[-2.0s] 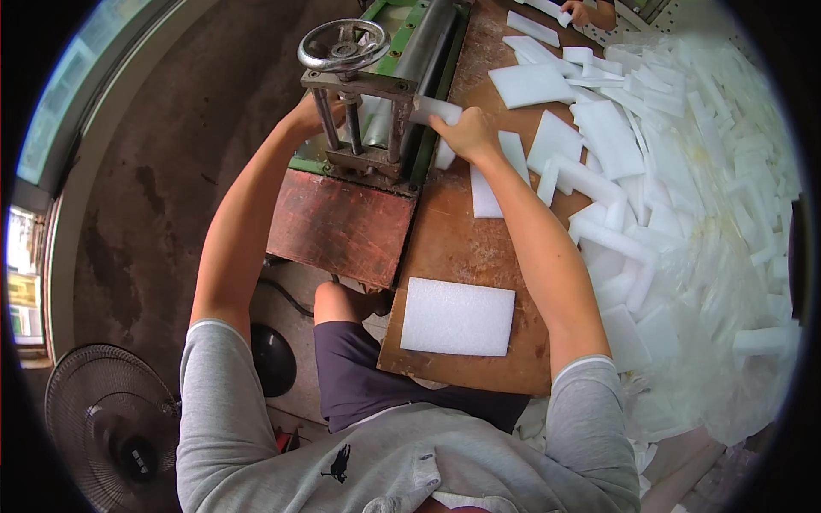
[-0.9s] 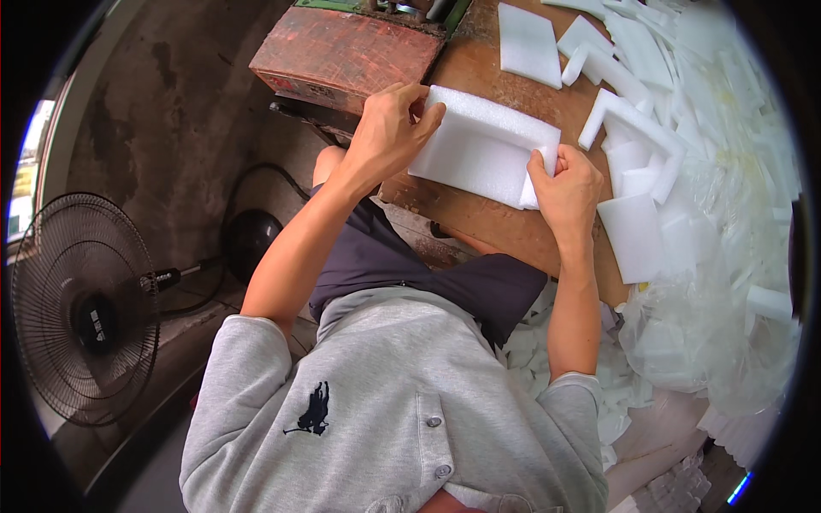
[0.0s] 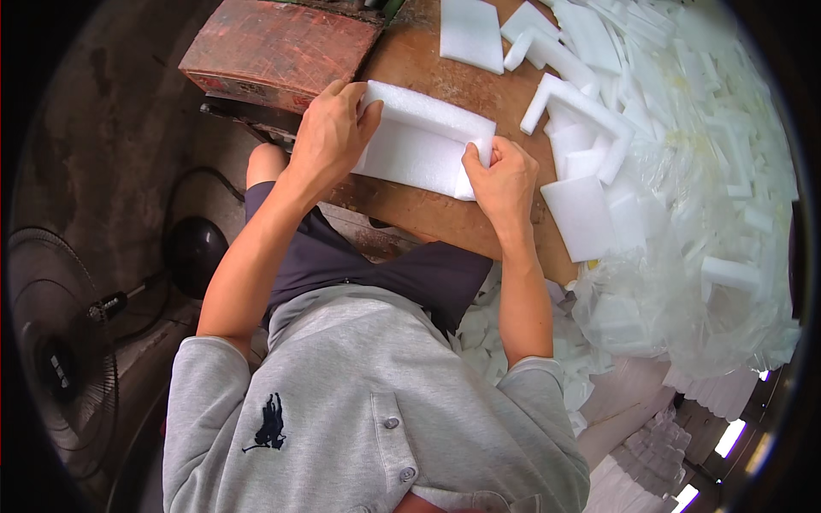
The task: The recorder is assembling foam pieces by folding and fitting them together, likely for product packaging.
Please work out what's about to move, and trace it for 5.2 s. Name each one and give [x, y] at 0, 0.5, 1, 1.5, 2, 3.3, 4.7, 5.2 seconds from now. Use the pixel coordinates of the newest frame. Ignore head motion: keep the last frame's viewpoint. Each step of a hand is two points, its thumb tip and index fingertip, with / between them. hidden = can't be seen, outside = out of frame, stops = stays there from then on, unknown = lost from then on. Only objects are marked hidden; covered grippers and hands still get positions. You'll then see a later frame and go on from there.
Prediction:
white U-shaped foam piece: [431, 110] [421, 114] [441, 120] [739, 416] hidden hidden hidden hidden
white rectangular foam sheet: [410, 155] [408, 145] [442, 171] [730, 420] hidden hidden hidden hidden
white U-shaped foam piece: [586, 105] [586, 105] [586, 105] [586, 105] [627, 106] outside [462, 103] [459, 105]
white rectangular foam sheet: [471, 32] [471, 32] [471, 32] [474, 26] [448, 72] [428, 148] stops
left hand: [373, 104]/[360, 94] [469, 162]/[490, 131] [434, 143]/[463, 108] [493, 67]/[477, 19] [429, 113]/[435, 56] outside [404, 90]/[381, 86] [400, 95]/[390, 77]
right hand: [469, 145]/[485, 155] [475, 151]/[489, 152] [475, 144]/[488, 156] [668, 301]/[674, 272] [618, 163]/[619, 169] [457, 30]/[466, 26] [494, 148]/[510, 166] [488, 148]/[503, 162]

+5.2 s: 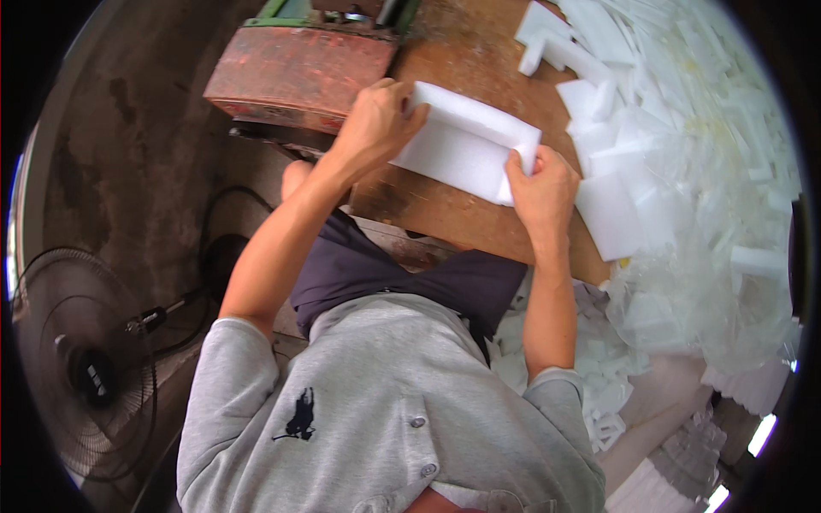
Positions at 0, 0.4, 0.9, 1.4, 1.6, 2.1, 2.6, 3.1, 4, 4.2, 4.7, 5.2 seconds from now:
white U-shaped foam piece: [477, 113] [476, 113] [482, 115] [492, 117] [546, 139] [718, 425] hidden hidden hidden hidden hidden hidden
white rectangular foam sheet: [455, 156] [454, 155] [468, 152] [482, 158] [538, 187] [713, 427] hidden hidden hidden hidden hidden hidden
white U-shaped foam piece: [573, 55] [573, 55] [573, 55] [573, 55] [573, 55] [564, 49] [351, 53] outside outside [499, 32] [501, 92] [495, 92]
white rectangular foam sheet: [611, 215] [611, 215] [611, 215] [611, 215] [611, 215] [597, 202] [475, 131] [461, 127] [464, 124] [464, 124] [475, 133] [472, 133]
left hand: [421, 106]/[409, 90] [422, 105]/[406, 98] [526, 202]/[550, 170] [475, 154]/[496, 100] [487, 65]/[478, 27] [501, 47]/[501, 35] [270, 113]/[260, 87] [218, 4]/[215, 0] outside [373, 1]/outside [445, 84]/[431, 67] [439, 88]/[421, 78]
right hand: [511, 151]/[527, 164] [507, 152]/[522, 160] [509, 163]/[524, 164] [509, 146]/[521, 156] [587, 192]/[592, 188] [606, 223]/[627, 199] [493, 117]/[489, 98] [473, 93]/[474, 72] [505, 23]/[521, 33] [537, 78]/[550, 93] [526, 131]/[542, 150] [522, 132]/[538, 149]

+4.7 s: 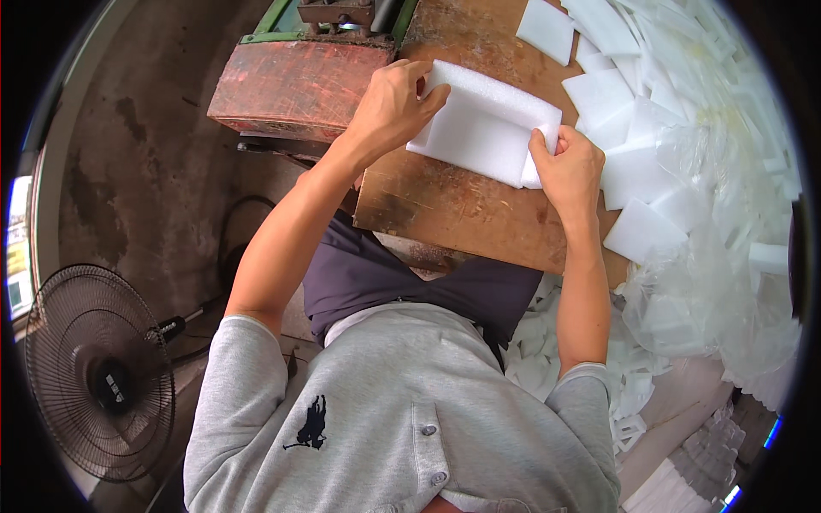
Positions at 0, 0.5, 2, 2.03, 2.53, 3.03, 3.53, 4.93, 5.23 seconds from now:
white U-shaped foam piece: [496, 95] [490, 96] [510, 117] [512, 113] hidden hidden hidden hidden hidden
white rectangular foam sheet: [477, 139] [472, 140] [508, 159] [509, 155] hidden hidden hidden hidden hidden
white U-shaped foam piece: [768, 258] [768, 258] [768, 258] [768, 258] [768, 258] [777, 259] [662, 190] outside outside
white rectangular foam sheet: hidden hidden hidden hidden [610, 149] [599, 139] [468, 149] stops
left hand: [445, 88]/[431, 71] [441, 93]/[423, 83] [499, 167]/[523, 114] [496, 166]/[519, 112] [573, 147]/[562, 119] [560, 108]/[554, 103] [421, 87]/[418, 69] outside outside
right hand: [534, 132]/[551, 151] [530, 133]/[547, 150] [535, 145]/[547, 154] [530, 143]/[542, 151] [744, 370]/[757, 335] [751, 251]/[765, 267] [679, 235]/[639, 210] [436, 11]/[444, 17] outside/[452, 9]

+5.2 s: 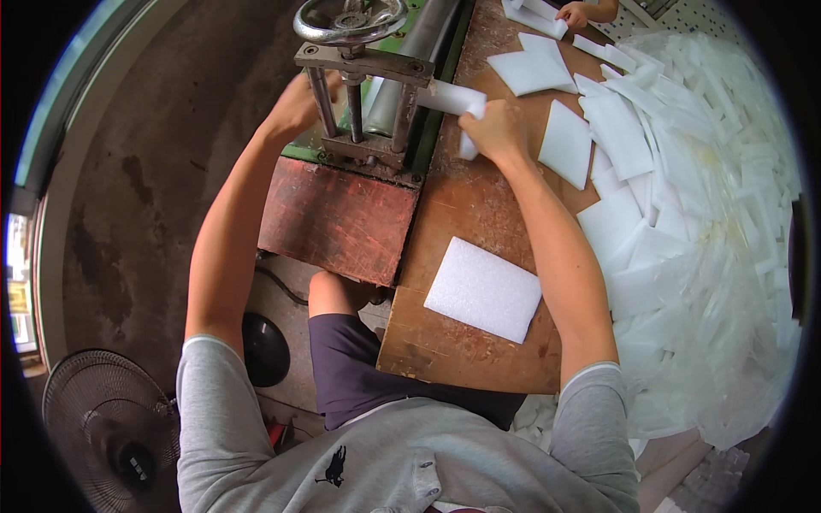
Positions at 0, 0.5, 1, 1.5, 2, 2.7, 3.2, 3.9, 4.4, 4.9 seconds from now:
white U-shaped foam piece: [443, 96] [547, 262] [522, 309] [519, 299] [518, 300] [533, 275] [539, 284] hidden hidden hidden
white rectangular foam sheet: [482, 290] [482, 290] [487, 295] [487, 304] [488, 313] [521, 313] [529, 327] hidden hidden hidden
white rectangular foam sheet: [619, 363] [619, 363] [619, 363] [619, 363] [619, 363] [619, 363] [619, 363] [612, 350] [502, 292] [479, 287]
left hand: [338, 78]/[331, 98] [470, 207]/[450, 182] [466, 245]/[450, 226] [463, 247]/[446, 235] [459, 248]/[442, 239] [554, 373]/[572, 340] [518, 329]/[549, 289] [579, 324]/[579, 297] [472, 295]/[496, 258] [465, 305]/[489, 284]
right hand: [460, 111]/[476, 123] [569, 256]/[576, 266] [542, 295]/[556, 308] [541, 295]/[556, 310] [533, 295]/[544, 305] [561, 311]/[571, 316] [554, 303]/[562, 309] [714, 374]/[725, 372] [754, 223]/[749, 248] [746, 202]/[744, 235]

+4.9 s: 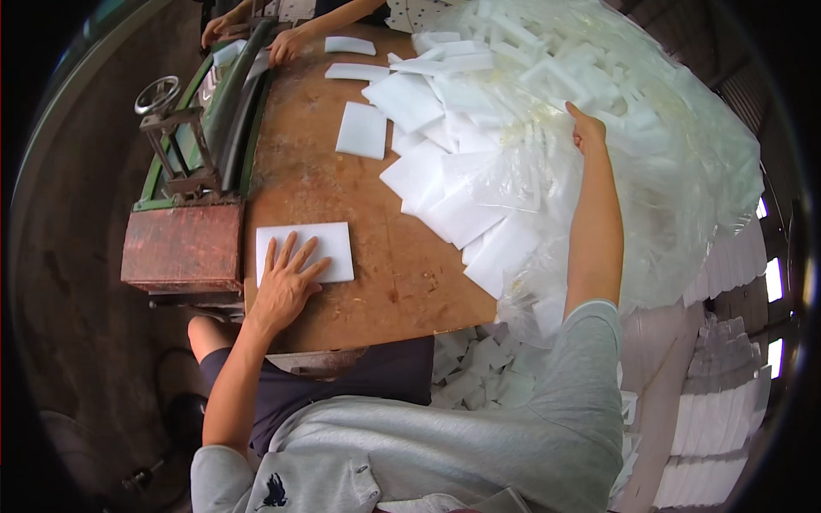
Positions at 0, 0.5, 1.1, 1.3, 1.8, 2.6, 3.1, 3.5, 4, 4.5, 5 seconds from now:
white U-shaped foam piece: [564, 87] [569, 80] [277, 238] [183, 223] [125, 135] [127, 125] [293, 129] [295, 216] [287, 227] stops
white rectangular foam sheet: [304, 254] [306, 254] [285, 253] [285, 253] [291, 248] [315, 255] [315, 255] [315, 255] [305, 256] [300, 260] [296, 264]
left hand: [316, 285]/[327, 259] [318, 286]/[327, 259] [246, 277]/[231, 255] [171, 270]/[163, 279] [128, 161]/[125, 159] [175, 144]/[169, 150] [140, 155]/[145, 150] [276, 216]/[262, 209] [270, 223]/[256, 227] [270, 224]/[257, 228] [275, 239]/[266, 242]
right hand: [564, 95]/[577, 122] [559, 102]/[566, 123] [340, 286]/[344, 291] [306, 295]/[305, 290] [314, 264]/[318, 232] [250, 130]/[269, 142] [347, 152]/[364, 153] [357, 228]/[374, 235] [353, 233]/[373, 240] [348, 232]/[365, 241] [353, 238]/[371, 246]

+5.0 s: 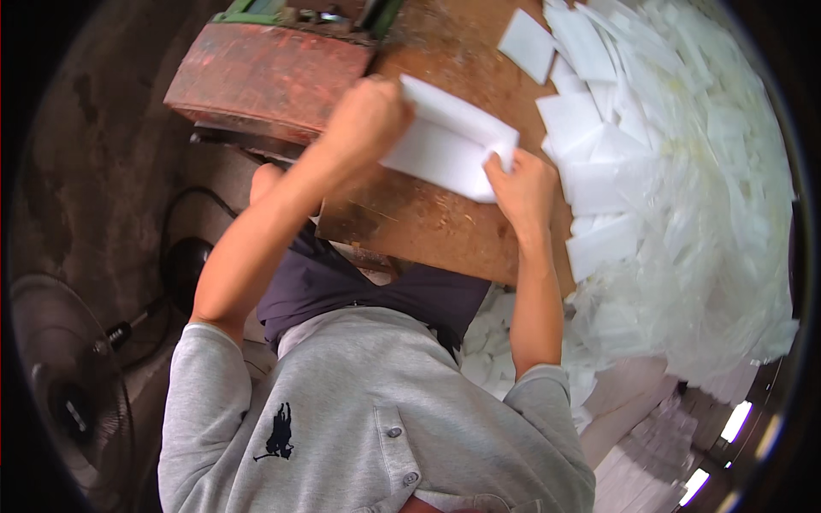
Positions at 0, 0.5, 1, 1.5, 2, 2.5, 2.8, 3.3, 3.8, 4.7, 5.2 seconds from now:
white U-shaped foam piece: [459, 112] [470, 144] [503, 147] [721, 459] hidden hidden hidden hidden hidden hidden hidden
white rectangular foam sheet: [439, 155] [461, 182] [491, 189] [715, 457] hidden hidden hidden hidden hidden hidden hidden
white U-shaped foam piece: hidden hidden hidden hidden [735, 215] [766, 240] [770, 220] [506, 183] outside [430, 0] [496, 119]
white rectangular foam sheet: hidden hidden hidden [591, 184] [550, 170] [457, 166] [453, 162] [472, 150] [442, 155] [445, 163] [445, 163]
left hand: [403, 111]/[389, 109] [503, 200]/[518, 163] [467, 186]/[502, 138] [561, 176]/[576, 147] [511, 136]/[523, 125] [427, 144]/[439, 118] [406, 188]/[423, 157] [435, 188]/[427, 145] [170, 14]/[165, 8] outside [445, 96]/[428, 72]
right hand: [491, 154]/[504, 172] [525, 187]/[535, 196] [511, 176]/[520, 183] [692, 359]/[701, 325] [740, 222]/[740, 254] [753, 262]/[759, 273] [748, 245]/[765, 250] [550, 235]/[540, 191] [440, 199]/[442, 165] [454, 19]/[469, 29] [527, 166]/[532, 177]

